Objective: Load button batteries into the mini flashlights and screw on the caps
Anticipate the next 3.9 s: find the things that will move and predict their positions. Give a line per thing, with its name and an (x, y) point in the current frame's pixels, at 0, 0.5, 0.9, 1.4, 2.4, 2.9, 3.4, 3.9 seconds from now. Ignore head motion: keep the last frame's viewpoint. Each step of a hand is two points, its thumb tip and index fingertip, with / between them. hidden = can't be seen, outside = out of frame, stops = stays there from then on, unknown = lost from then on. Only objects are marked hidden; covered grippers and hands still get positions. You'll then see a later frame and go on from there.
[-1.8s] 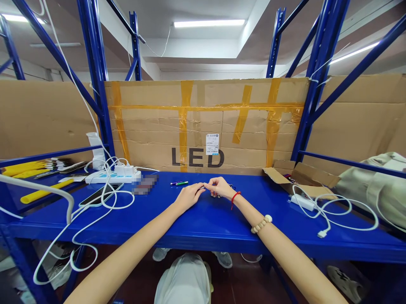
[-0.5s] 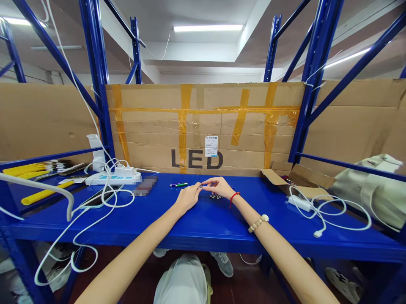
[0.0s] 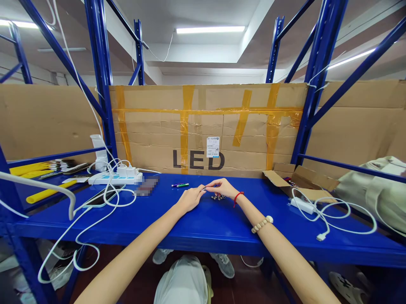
right hand: (205, 188)/(206, 188) (205, 184)/(208, 186) (205, 188)/(209, 191) (204, 190)/(209, 193) (205, 186)/(210, 194) (207, 192)/(212, 196) (206, 192)/(212, 197) (204, 188)/(205, 191)

